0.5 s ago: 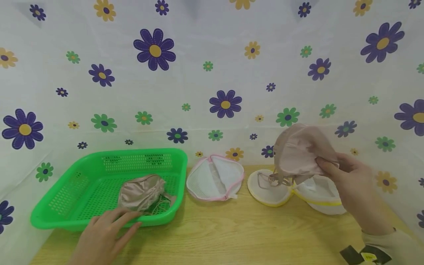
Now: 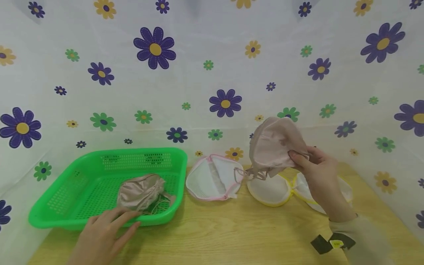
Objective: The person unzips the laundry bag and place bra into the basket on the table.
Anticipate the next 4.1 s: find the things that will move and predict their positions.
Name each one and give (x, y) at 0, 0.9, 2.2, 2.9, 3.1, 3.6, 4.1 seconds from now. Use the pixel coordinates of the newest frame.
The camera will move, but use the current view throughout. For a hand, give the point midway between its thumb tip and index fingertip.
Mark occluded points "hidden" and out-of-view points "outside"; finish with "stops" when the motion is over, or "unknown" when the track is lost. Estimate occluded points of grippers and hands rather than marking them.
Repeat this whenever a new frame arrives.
beige satin bra: (277, 146) (232, 143) (167, 167) (148, 195) (146, 194) (142, 196) (143, 191)
right hand: (280, 149) (240, 147) (181, 164) (170, 183) (167, 186) (151, 190) (146, 188)

